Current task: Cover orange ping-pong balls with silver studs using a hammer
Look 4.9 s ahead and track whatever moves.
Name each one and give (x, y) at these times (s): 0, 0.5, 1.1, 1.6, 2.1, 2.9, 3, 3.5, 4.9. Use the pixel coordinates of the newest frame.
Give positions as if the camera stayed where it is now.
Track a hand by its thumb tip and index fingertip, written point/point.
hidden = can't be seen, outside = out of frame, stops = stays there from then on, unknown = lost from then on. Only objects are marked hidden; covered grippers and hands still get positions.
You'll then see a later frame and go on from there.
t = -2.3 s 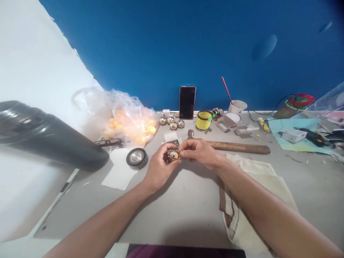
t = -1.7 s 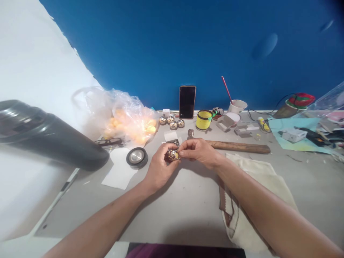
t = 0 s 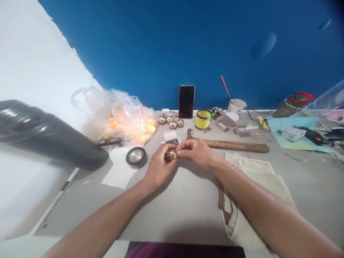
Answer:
wooden-handled claw hammer: (227, 145) (227, 145) (227, 145) (227, 145) (227, 145) (228, 145) (227, 145) (221, 141) (216, 147)
left hand: (176, 158)/(177, 150) (176, 158)/(177, 152) (175, 156)/(174, 150) (180, 156)/(174, 147) (183, 159)/(177, 149) (179, 158)/(176, 147) (179, 158)/(177, 147) (177, 158)/(176, 146) (181, 158)/(179, 153)
right hand: (178, 155)/(177, 155) (178, 156)/(179, 157) (175, 158)/(177, 156) (178, 146)/(183, 148) (176, 148)/(182, 151) (200, 146)/(202, 141) (200, 146)/(202, 142) (192, 136)/(202, 138) (186, 145)/(195, 145)

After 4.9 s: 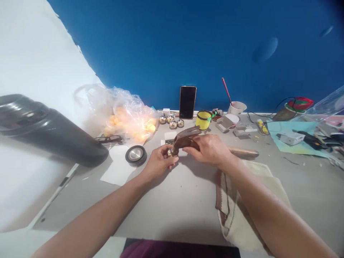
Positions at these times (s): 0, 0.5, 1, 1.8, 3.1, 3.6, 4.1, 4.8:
wooden-handled claw hammer: (215, 148) (229, 143) (227, 148) stops
right hand: (186, 145)/(194, 146) (200, 141)/(200, 138) (196, 142)/(196, 138) (179, 139)/(179, 136) (174, 138)/(175, 138) (173, 136)/(172, 136) (168, 139)/(171, 140) (179, 144)/(178, 143)

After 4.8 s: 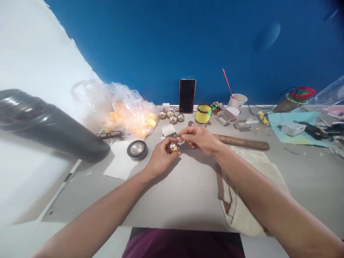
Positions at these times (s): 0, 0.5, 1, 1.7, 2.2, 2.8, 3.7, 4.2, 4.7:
right hand: (179, 137)/(178, 136) (179, 147)/(179, 146) (178, 148)/(180, 146) (177, 146)/(179, 146) (177, 145)/(179, 146) (176, 148)/(181, 147) (181, 133)/(187, 142) (200, 140)/(201, 134) (194, 128)/(202, 129)

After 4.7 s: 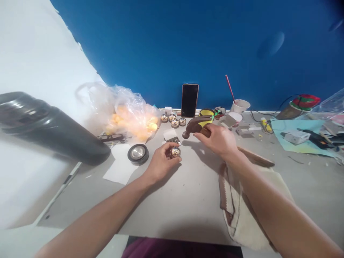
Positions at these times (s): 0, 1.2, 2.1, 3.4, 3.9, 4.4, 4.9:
silver-studded ball: (175, 153) (174, 146) (173, 147) (191, 145) (192, 140) (193, 136) (179, 159)
wooden-handled claw hammer: (228, 145) (220, 137) (220, 137) (229, 141) stops
left hand: (182, 159)/(179, 147) (180, 153)/(177, 147) (180, 152)/(177, 146) (198, 149)/(196, 130) (200, 146)/(191, 114) (183, 123)/(198, 123) (156, 144)/(165, 151)
right hand: (197, 133)/(205, 135) (193, 139)/(199, 139) (193, 138)/(200, 137) (203, 110)/(180, 117) (195, 106)/(172, 109) (200, 97)/(186, 98) (205, 122)/(201, 129)

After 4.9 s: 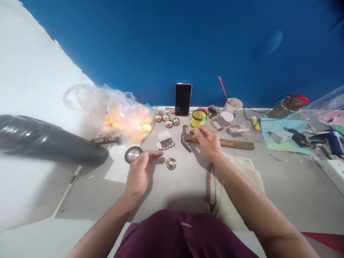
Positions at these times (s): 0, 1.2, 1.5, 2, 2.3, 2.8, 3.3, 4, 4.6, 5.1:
silver-studded ball: (171, 163) (160, 122) (163, 121) (161, 125) (163, 126) (169, 128) (162, 122) (170, 129) (170, 129) (174, 125)
left hand: (149, 152)/(159, 156) (156, 125)/(163, 120) (160, 121)/(165, 120) (163, 148)/(165, 150) (160, 127)/(166, 126) (166, 130)/(170, 125) (160, 123)/(160, 119) (105, 115)/(110, 115) (118, 119)/(116, 113) (183, 143)/(188, 134)
right hand: (195, 128)/(192, 133) (193, 133)/(192, 141) (192, 135)/(192, 143) (191, 137)/(190, 143) (190, 137)/(191, 144) (189, 138)/(191, 145) (188, 139)/(191, 146) (189, 140)/(189, 146) (189, 140)/(190, 146) (184, 145)/(182, 142)

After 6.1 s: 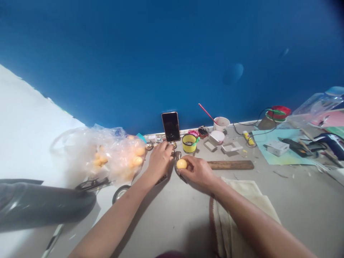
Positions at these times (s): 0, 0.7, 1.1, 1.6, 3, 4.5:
silver-studded ball: (173, 145) (172, 153) stops
orange ping-pong ball: (182, 164) (176, 186) (166, 187) (144, 179) hidden hidden
left hand: (170, 156)/(173, 150) (183, 192)/(181, 173) (174, 184)/(173, 189) (150, 174)/(152, 169) (165, 178)/(164, 180) (156, 176)/(158, 178)
right hand: (182, 170)/(182, 165) (173, 183)/(180, 188) (177, 174)/(184, 183) (185, 164)/(186, 165) (185, 165)/(188, 168) (185, 165)/(188, 168)

